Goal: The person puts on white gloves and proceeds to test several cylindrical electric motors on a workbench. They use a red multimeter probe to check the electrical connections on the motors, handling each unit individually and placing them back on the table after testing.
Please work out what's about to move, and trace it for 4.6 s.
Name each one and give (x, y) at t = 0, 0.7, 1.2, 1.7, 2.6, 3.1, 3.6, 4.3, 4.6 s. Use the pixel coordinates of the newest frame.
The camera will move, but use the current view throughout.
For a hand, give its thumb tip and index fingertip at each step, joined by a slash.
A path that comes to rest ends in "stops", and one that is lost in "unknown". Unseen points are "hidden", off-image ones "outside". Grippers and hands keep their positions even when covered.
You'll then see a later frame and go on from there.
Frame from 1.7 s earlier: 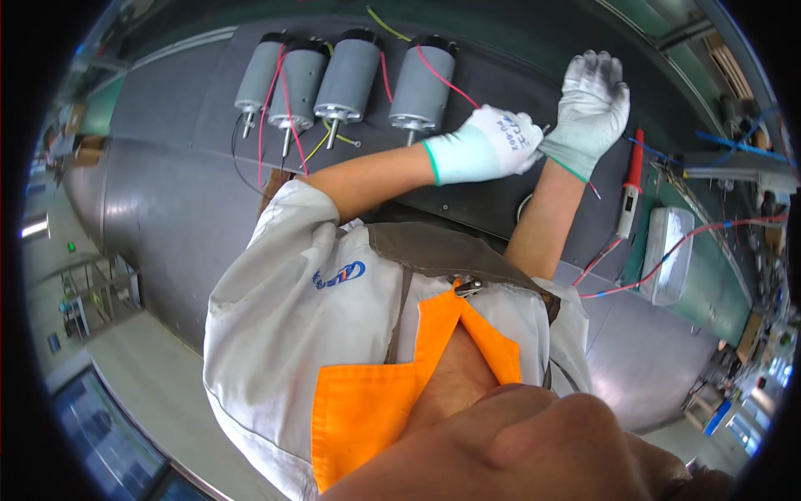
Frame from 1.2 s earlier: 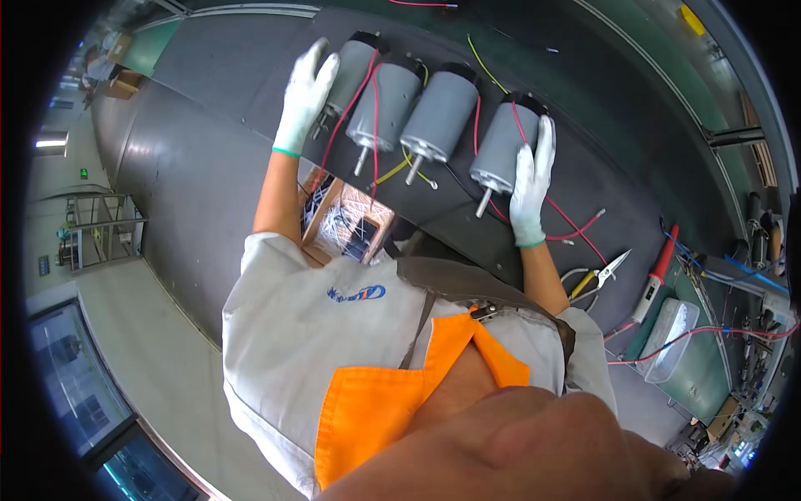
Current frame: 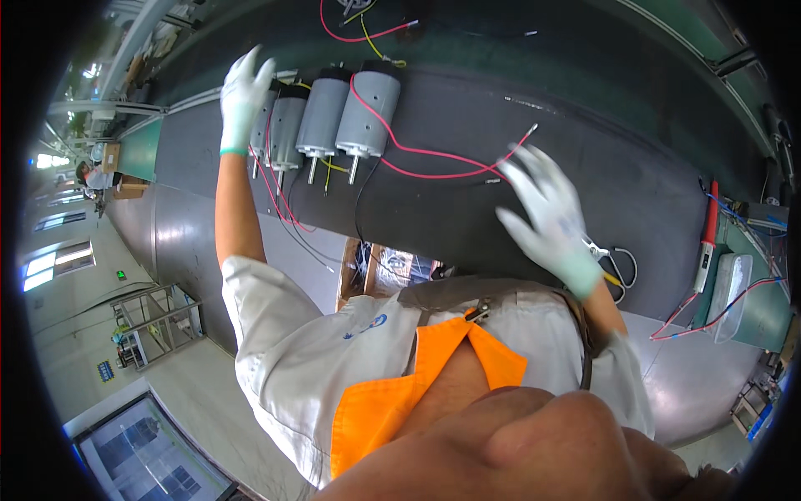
gray cylindrical motor: (287, 128) (295, 131) (303, 134) stops
gray cylindrical motor: hidden (406, 6) (599, 151) (603, 149) (583, 206) (539, 195) (545, 209) (562, 218) (585, 231)
left hand: (270, 65)/(252, 51) (422, 2)/(406, 11) (578, 153)/(562, 114) (462, 195)/(455, 164) (583, 148)/(557, 173) (546, 136)/(521, 160) (560, 155)/(529, 165) (580, 170)/(544, 178) (591, 207)/(566, 200)
right hand: (501, 215)/(500, 163) (654, 236)/(676, 227) (612, 175)/(636, 155) (639, 180)/(657, 165) (535, 233)/(521, 227) (719, 304)/(724, 300) (697, 314)/(706, 305) (728, 263)/(731, 261) (770, 300)/(771, 292)

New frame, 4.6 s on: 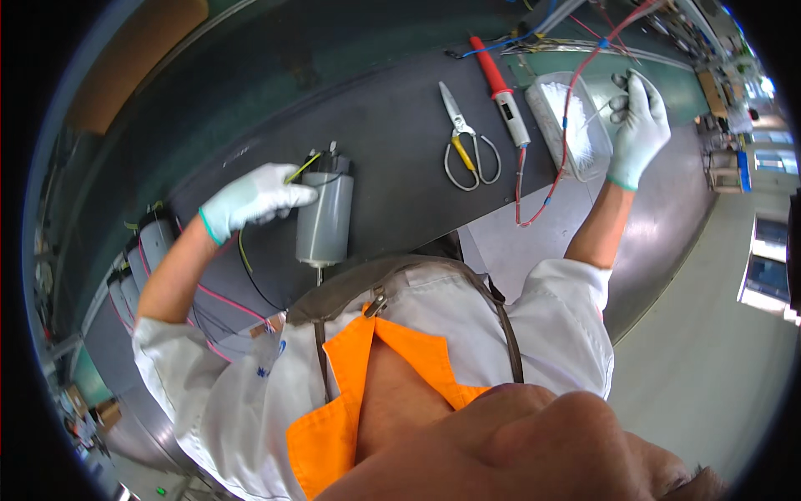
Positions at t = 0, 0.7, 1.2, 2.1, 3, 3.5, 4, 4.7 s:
gray cylindrical motor: (325, 212) (317, 220) (327, 219) (345, 221) stops
scissors with yellow handle: (463, 132) (463, 132) (463, 132) (463, 132) (463, 132) (463, 132) (468, 195) (405, 174)
white cable tie: (598, 113) (448, 115) (325, 142) (355, 148) (371, 149) (362, 144) (374, 106) (351, 120)
left hand: (317, 188)/(304, 198) (300, 162)/(293, 203) (320, 155)/(325, 152) (348, 160)/(349, 137) (360, 171)/(352, 174) (347, 185)/(347, 166) (374, 126)/(384, 136) (341, 97)/(358, 109)
right hand: (627, 80)/(622, 73) (334, 211)/(313, 204) (343, 138)/(330, 126) (370, 141)/(360, 136) (382, 116)/(364, 127) (356, 97)/(349, 101) (483, 218)/(486, 180) (406, 206)/(416, 153)

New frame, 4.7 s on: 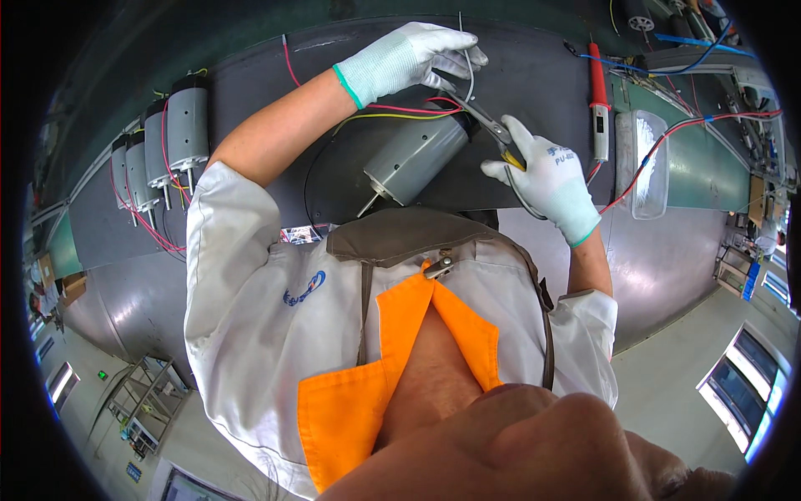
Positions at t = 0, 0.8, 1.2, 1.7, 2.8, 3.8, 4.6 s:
gray cylindrical motor: (419, 155) (428, 126) outside stops
scissors with yellow handle: (501, 137) (551, 130) stops
red test probe: (598, 103) (598, 103) (598, 103) (598, 103) (598, 103) (465, 48) (611, 113)
blue test lead with black clip: (571, 49) (571, 49) (571, 49) (463, 98) (455, 73) (405, 71) (423, 79)
left hand: (470, 34)/(477, 53) (430, 134)/(420, 78) outside (405, 55)/(432, 63) (424, 42)/(446, 42) (367, 44)/(394, 39) (389, 45)/(411, 59)
right hand: (486, 167)/(511, 120) (450, 114)/(436, 136) (549, 48)/(538, 39) (504, 88)/(493, 91) (474, 82)/(466, 68) (494, 63)/(489, 45) (514, 89)/(508, 63)

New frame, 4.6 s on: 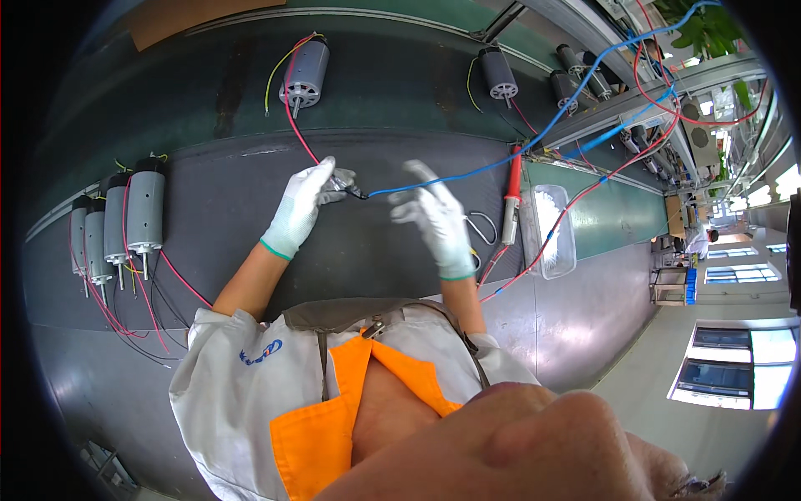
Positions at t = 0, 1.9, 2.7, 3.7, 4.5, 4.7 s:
gray cylindrical motor: (497, 73) (325, 247) (311, 242) (326, 254) (316, 265) (313, 266)
blue test lead with black clip: (350, 190) (476, 164) stops
white cable tie: hidden hidden hidden hidden (345, 240) (298, 259)
left hand: (323, 157)/(340, 170) (337, 194)/(334, 169) (282, 181)/(265, 216) (315, 194)/(288, 221) (312, 202)/(280, 236) (310, 204)/(278, 247)
right hand: (425, 193)/(420, 170) (370, 204)/(355, 177) (540, 229)/(530, 219) (561, 219)/(569, 209) (384, 212)/(386, 185) (344, 228)/(350, 193)

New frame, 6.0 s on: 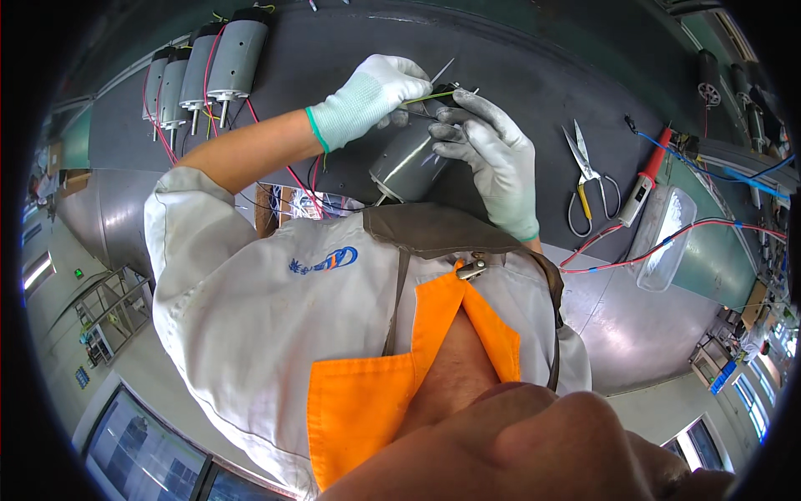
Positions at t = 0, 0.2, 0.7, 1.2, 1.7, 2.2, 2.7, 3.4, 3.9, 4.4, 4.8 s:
gray cylindrical motor: (416, 153) (419, 153) (422, 151) (426, 154) (431, 157) (438, 158) (437, 157) (447, 162) (447, 166) (448, 173) (450, 174)
white cable tie: (438, 78) (443, 78) (429, 98) (453, 82) (477, 96) (489, 94) (488, 96) (495, 110) (503, 101) (514, 137) (509, 117)
left hand: (432, 85)/(426, 88) (434, 85)/(430, 86) (419, 84)/(436, 93) (446, 93)/(450, 92) (459, 104)/(461, 96) (472, 100)/(479, 92) (466, 101)/(468, 91) (473, 111)/(482, 87) (481, 112)/(480, 107) (487, 138)/(489, 132) (480, 145)/(484, 133)
right hand: (470, 125)/(461, 95) (462, 132)/(453, 107) (448, 156)/(452, 139) (496, 108)/(491, 96) (501, 98)/(507, 70) (503, 102)/(500, 75) (512, 102)/(517, 73) (520, 114)/(512, 107) (521, 89)/(518, 89) (549, 120)/(527, 118) (547, 80)/(531, 74)

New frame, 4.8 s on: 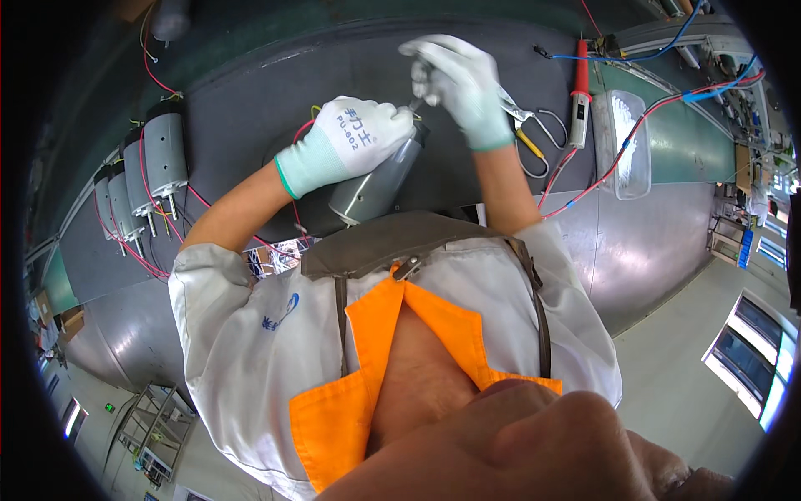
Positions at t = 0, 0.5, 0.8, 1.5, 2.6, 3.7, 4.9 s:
gray cylindrical motor: (379, 175) (378, 171) (380, 172) outside stops
scissors with yellow handle: (522, 119) (496, 175) (499, 157) (503, 136) (512, 131) stops
red test probe: (581, 94) (581, 94) (581, 94) (581, 94) (581, 94) (581, 94) (386, 41)
blue test lead with black clip: (542, 51) (542, 51) (542, 51) (542, 51) (530, 47) (412, 70) (364, 74)
white cable tie: (418, 100) (446, 61) (417, 63) hidden hidden hidden hidden
left hand: (404, 138)/(402, 125) (443, 82)/(442, 94) (420, 48)/(433, 65) (274, 216)/(281, 196) (366, 83)/(394, 83) (376, 47)/(402, 42) (320, 59)/(354, 46)
right hand: (436, 49)/(421, 51) (506, 208)/(512, 170) (482, 183)/(484, 138) (506, 148)/(510, 114) (584, 59)/(571, 49) (421, 73)/(405, 29) (421, 56)/(413, 34)

